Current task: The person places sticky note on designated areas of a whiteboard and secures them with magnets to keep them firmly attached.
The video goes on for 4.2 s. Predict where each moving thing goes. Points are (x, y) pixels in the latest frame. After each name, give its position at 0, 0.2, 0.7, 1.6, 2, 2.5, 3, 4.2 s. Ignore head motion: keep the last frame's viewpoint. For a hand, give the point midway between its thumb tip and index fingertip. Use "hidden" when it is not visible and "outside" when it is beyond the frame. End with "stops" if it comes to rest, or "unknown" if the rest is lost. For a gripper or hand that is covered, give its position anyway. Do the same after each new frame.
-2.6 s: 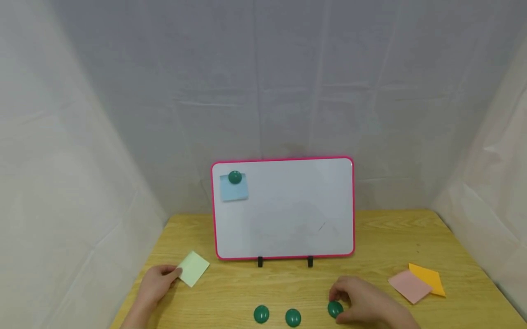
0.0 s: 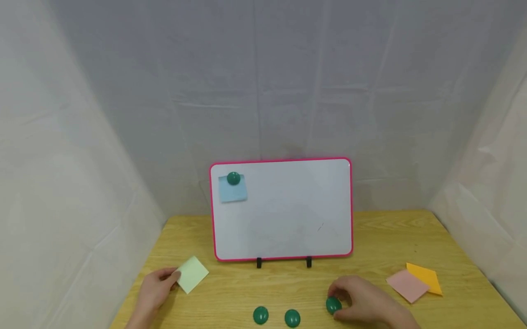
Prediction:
light green sticky note: (191, 274) (192, 274) (197, 271) (210, 268) (217, 267) (230, 267) (243, 267) (267, 274)
round green magnet: (333, 305) (334, 304) (334, 303) (337, 299) (339, 297) (336, 291) (332, 288) (325, 281)
left hand: (175, 267) (175, 266) (180, 265) (193, 259) (200, 256) (214, 255) (228, 254) (252, 260)
right hand: (323, 302) (323, 302) (323, 300) (325, 296) (326, 294) (323, 289) (320, 285) (313, 279)

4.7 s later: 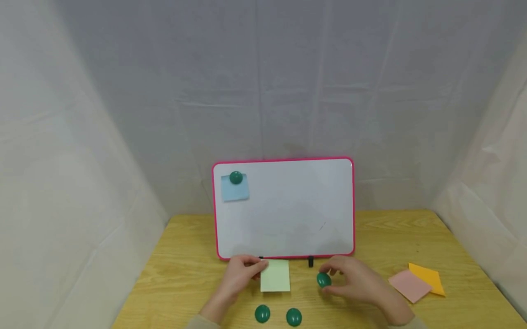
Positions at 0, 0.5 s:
round green magnet: (324, 281) (320, 268)
right hand: (312, 278) (310, 267)

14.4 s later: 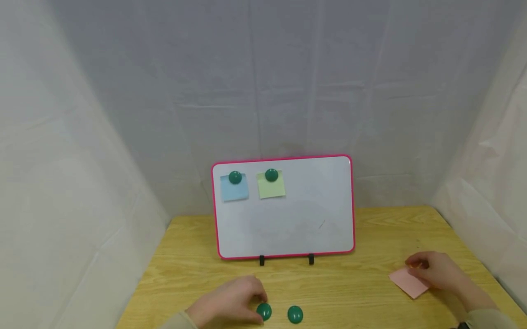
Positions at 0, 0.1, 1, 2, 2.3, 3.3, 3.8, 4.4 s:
pink sticky note: (410, 282) (410, 282) (410, 282) (410, 282) (410, 282) (397, 273) (392, 268) (387, 265)
right hand: (394, 262) (394, 263) (393, 263) (394, 263) (394, 263) (392, 257) (387, 252) (386, 252)

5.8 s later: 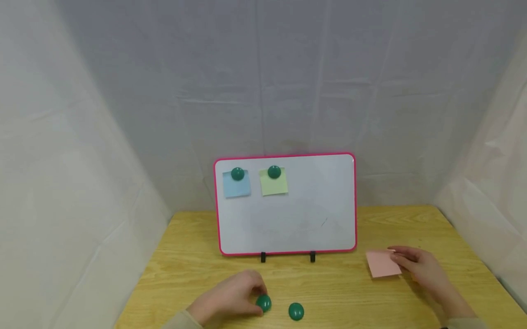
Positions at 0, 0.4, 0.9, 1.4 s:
pink sticky note: (383, 263) (378, 262) (369, 264) (356, 262)
round green magnet: (263, 303) (262, 297) (265, 291) (269, 285)
left hand: (258, 300) (257, 294) (258, 289) (263, 282)
right hand: (378, 247) (374, 247) (365, 249) (353, 247)

